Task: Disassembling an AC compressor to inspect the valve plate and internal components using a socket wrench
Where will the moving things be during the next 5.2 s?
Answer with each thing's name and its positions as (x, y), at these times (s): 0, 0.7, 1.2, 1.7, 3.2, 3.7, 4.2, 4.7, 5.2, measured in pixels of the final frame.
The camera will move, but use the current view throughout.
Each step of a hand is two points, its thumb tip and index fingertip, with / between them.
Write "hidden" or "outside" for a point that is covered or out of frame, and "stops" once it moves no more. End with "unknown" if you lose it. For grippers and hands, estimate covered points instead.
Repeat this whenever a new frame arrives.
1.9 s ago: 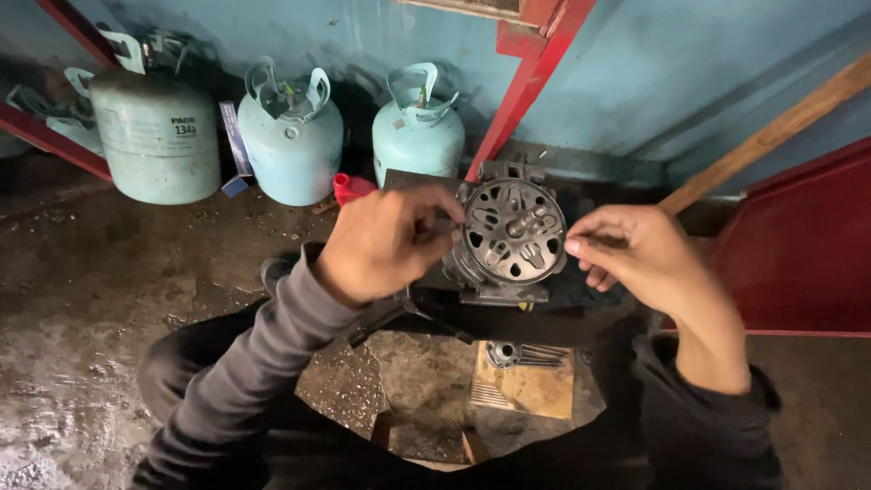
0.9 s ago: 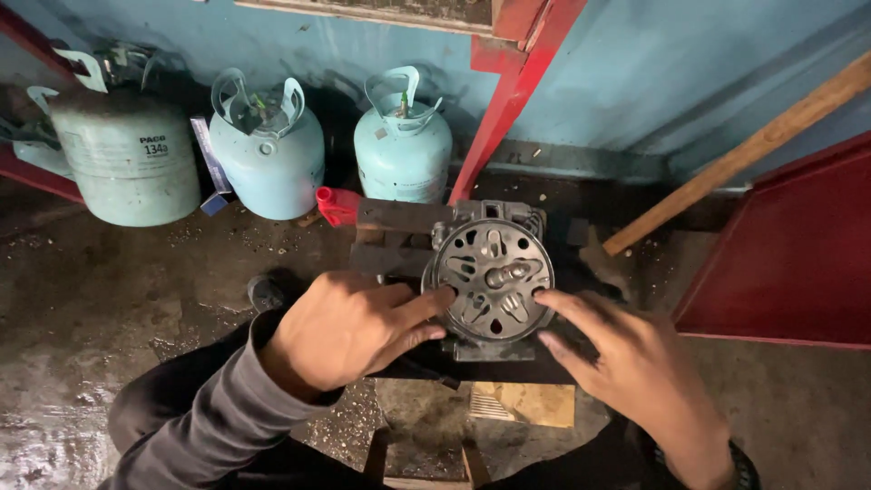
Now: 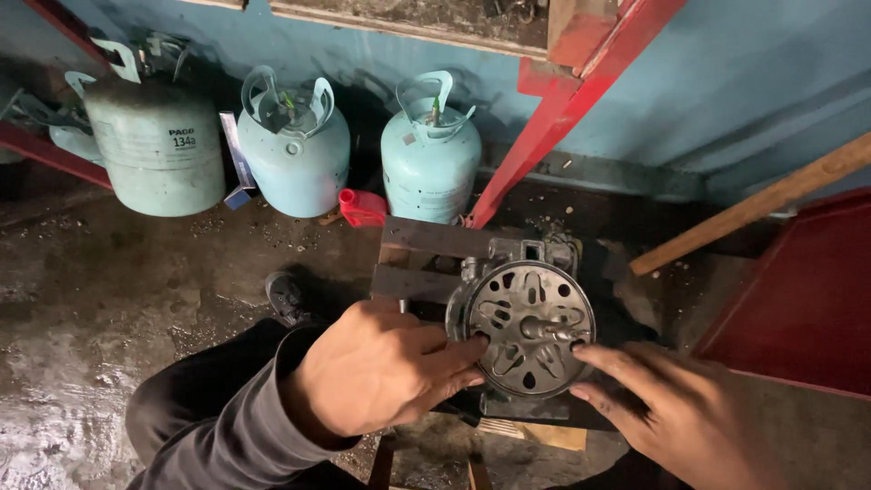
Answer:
thin black O-ring seal: (529, 329) (529, 330) (530, 322) (536, 317) (481, 296) stops
left hand: (470, 371)/(474, 347) (476, 348)/(481, 295) (486, 327)/(490, 276) (502, 349)/(492, 275) outside (590, 480)/(560, 476) (539, 378)/(534, 376) (549, 364)/(543, 360) (568, 360)/(563, 354)
right hand: (587, 397)/(584, 353) (587, 399)/(585, 355) (580, 385)/(582, 347) (599, 397)/(552, 342) outside (750, 385)/(743, 378) (575, 359)/(583, 359) (582, 330)/(608, 326) (583, 322)/(605, 316)

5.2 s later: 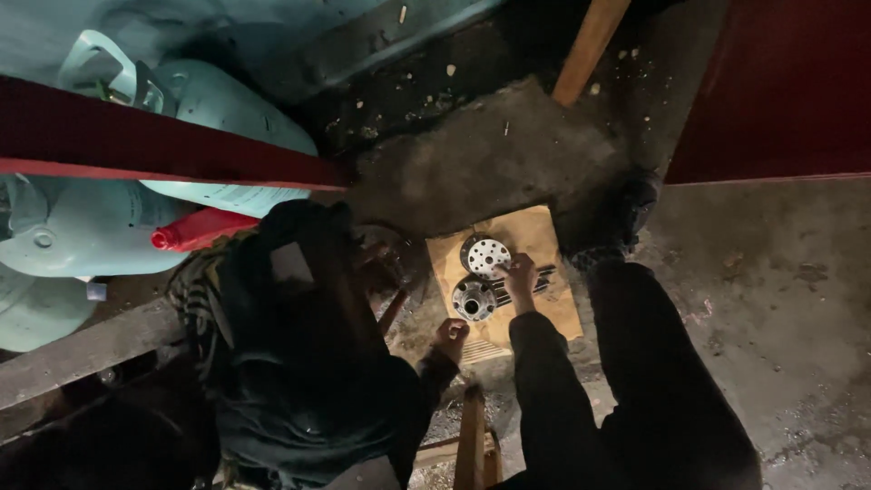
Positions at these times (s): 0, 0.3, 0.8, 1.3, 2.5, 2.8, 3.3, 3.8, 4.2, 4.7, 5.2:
round perforated silver valve plate: (489, 259) (504, 261) (529, 256) (527, 253) (321, 378) (300, 397) (288, 408) (297, 402) (298, 414) (275, 414) (269, 399)
left hand: (479, 321)/(475, 315) (464, 337)/(461, 332) (439, 343)/(439, 337) (435, 333)/(436, 327) (172, 436)/(248, 381) (131, 483)/(216, 406) outside/(186, 421) outside/(177, 442) outside/(162, 458) outside/(90, 472) outside/(98, 427)
right hand: (495, 265)/(513, 249) (511, 266)/(528, 258) (536, 262)/(541, 265) (537, 257)/(530, 259) outside/(214, 489) outside outside outside/(210, 489) outside/(243, 475) outside/(232, 460) (215, 488)/(184, 443)

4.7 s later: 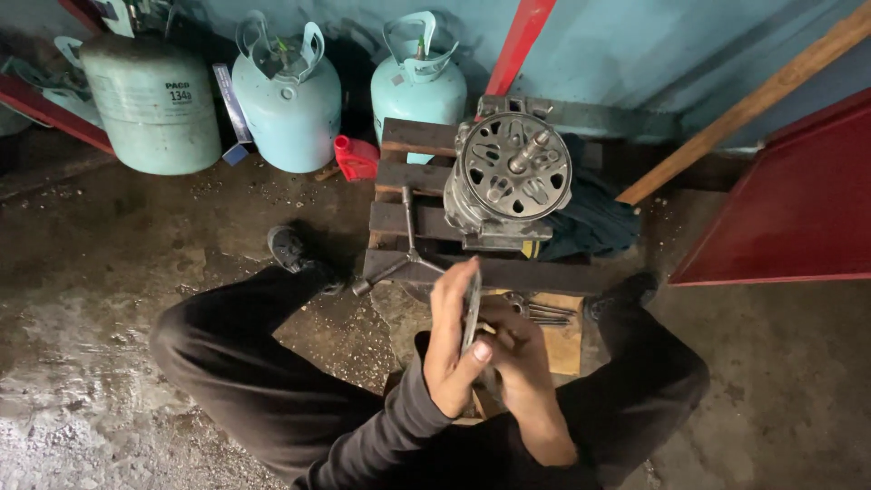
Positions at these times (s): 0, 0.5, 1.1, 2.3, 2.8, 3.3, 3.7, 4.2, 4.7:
round perforated silver valve plate: (471, 310) (478, 296) (492, 311) (389, 270) (410, 281) (426, 303) (457, 321) (549, 283) (548, 263)
dark rag with yellow print: (589, 214) (589, 214) (589, 214) (589, 214) (589, 214) (589, 214) (636, 215) (649, 245) (630, 261)
small star-shaped metal ring: hidden hidden hidden (513, 280) (491, 284) (499, 285) stops
left hand: (485, 348)/(475, 265) (534, 357)/(487, 238) (506, 366)/(527, 268) (318, 251)/(390, 218) (336, 264)/(415, 222) (350, 280)/(444, 242) (387, 292)/(478, 259) (497, 247)/(573, 229) (521, 233)/(579, 229)
right hand: (479, 343)/(473, 319) (512, 319)/(468, 287) (522, 292)/(488, 282) (490, 269)/(501, 261) (497, 269)/(499, 263) (559, 237)/(570, 226) (682, 220)/(688, 212) (733, 259)/(699, 228) (560, 291)/(569, 272)

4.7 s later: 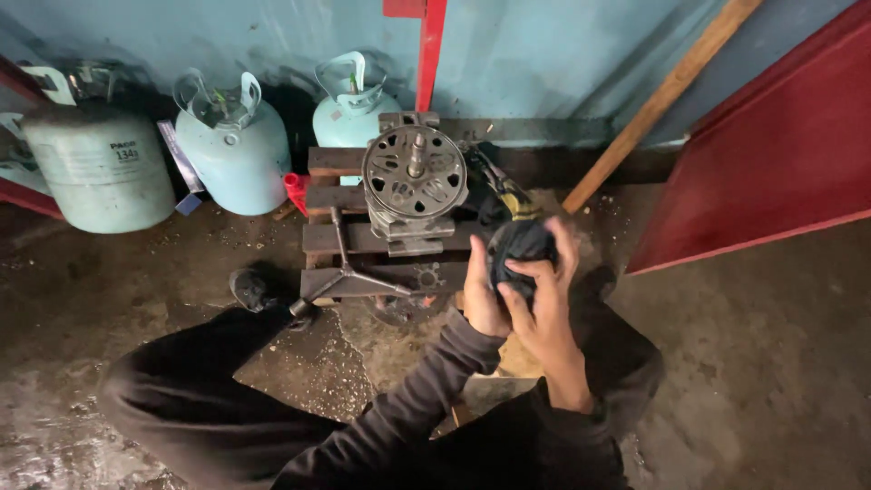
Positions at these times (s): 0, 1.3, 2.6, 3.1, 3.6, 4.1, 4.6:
round perforated silver valve plate: (498, 261) (508, 266) (508, 259) (496, 251) (508, 256) (519, 247) (541, 242)
dark rag with yellow print: (520, 238) (516, 227) (519, 223) (508, 242) (511, 214) (558, 239) (576, 233)
left hand: (469, 235)/(523, 226) (478, 229)/(516, 231) (476, 229)/(506, 216) (458, 228)/(495, 211) (471, 239)/(496, 226) (470, 224)/(484, 221) (532, 240)/(501, 206)
right hand: (500, 283)/(507, 265) (504, 241)/(509, 225) (530, 244)/(541, 232) (506, 286)/(508, 272) (520, 216)/(527, 203) (600, 228)/(583, 225) (563, 220)/(581, 219)

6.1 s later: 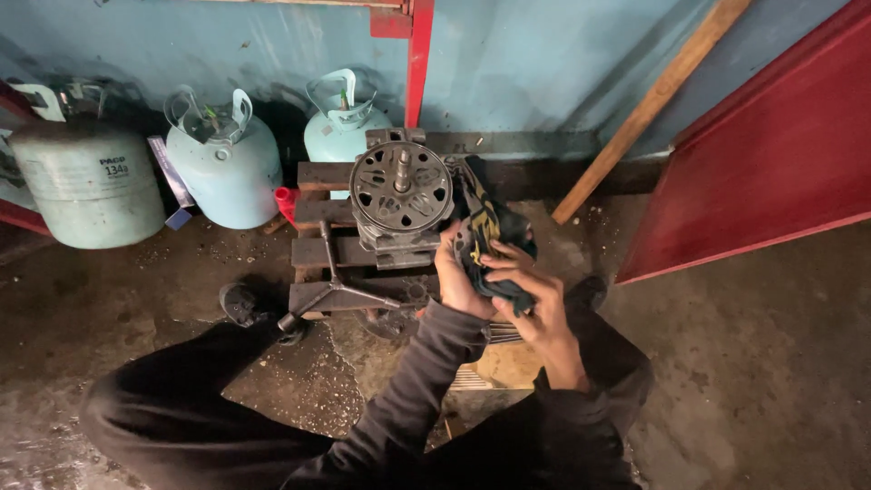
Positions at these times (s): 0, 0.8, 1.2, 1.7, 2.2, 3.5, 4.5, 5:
round perforated silver valve plate: (467, 256) (484, 260) (486, 261) (489, 262) hidden hidden (493, 262) (505, 250)
dark rag with yellow print: (495, 245) (495, 226) (488, 246) (499, 229) (496, 246) (488, 239) (514, 240) (549, 239)
left hand: (459, 216)/(497, 213) (459, 227)/(488, 221) (459, 218)/(490, 224) (472, 208)/(503, 211) (463, 208)/(495, 207) (463, 204)/(493, 205) (472, 228)/(489, 210) (497, 231)/(501, 241)
right hand: (489, 300)/(487, 283) (500, 240)/(502, 219) (483, 281)/(478, 261) (496, 241)/(497, 231) (485, 283)/(486, 271) (473, 267)/(477, 257) (533, 245)/(556, 250) (536, 239)/(546, 226)

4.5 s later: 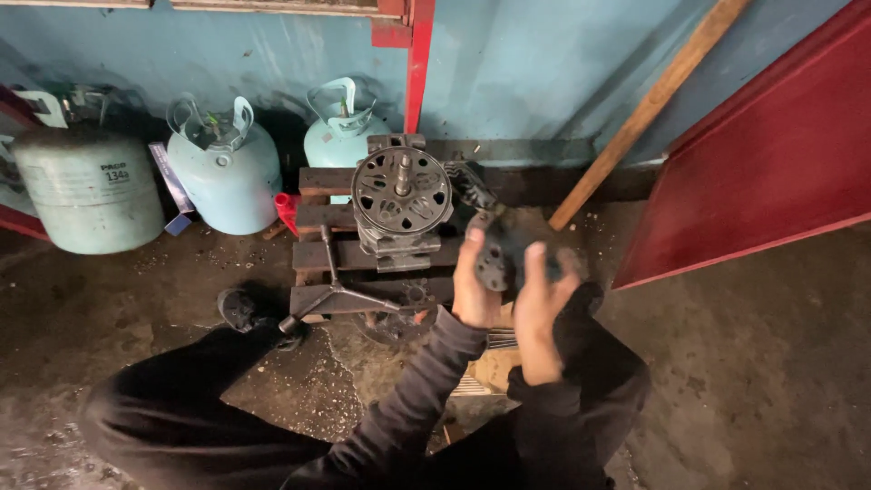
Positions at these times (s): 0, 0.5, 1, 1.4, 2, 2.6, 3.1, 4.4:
round perforated silver valve plate: (494, 261) (506, 249) (510, 239) (500, 245) (508, 241) (511, 241) (493, 239) hidden
dark rag with yellow print: (514, 241) (548, 239) (556, 234) (544, 244) (546, 229) (554, 232) (528, 238) (499, 235)
left hand: (473, 228)/(490, 211) (498, 230)/(501, 240) (513, 240)/(500, 245) (493, 220)/(493, 224) (518, 222)/(503, 216) (512, 225)/(499, 225) (483, 216)/(488, 220) (494, 247)/(513, 227)
right hand: (533, 245)/(556, 251) (536, 238)/(546, 226) (531, 222)/(550, 218) (523, 239)/(543, 232) (530, 229)/(546, 215) (534, 230)/(551, 213) (511, 240)/(531, 233) (505, 241)/(522, 244)

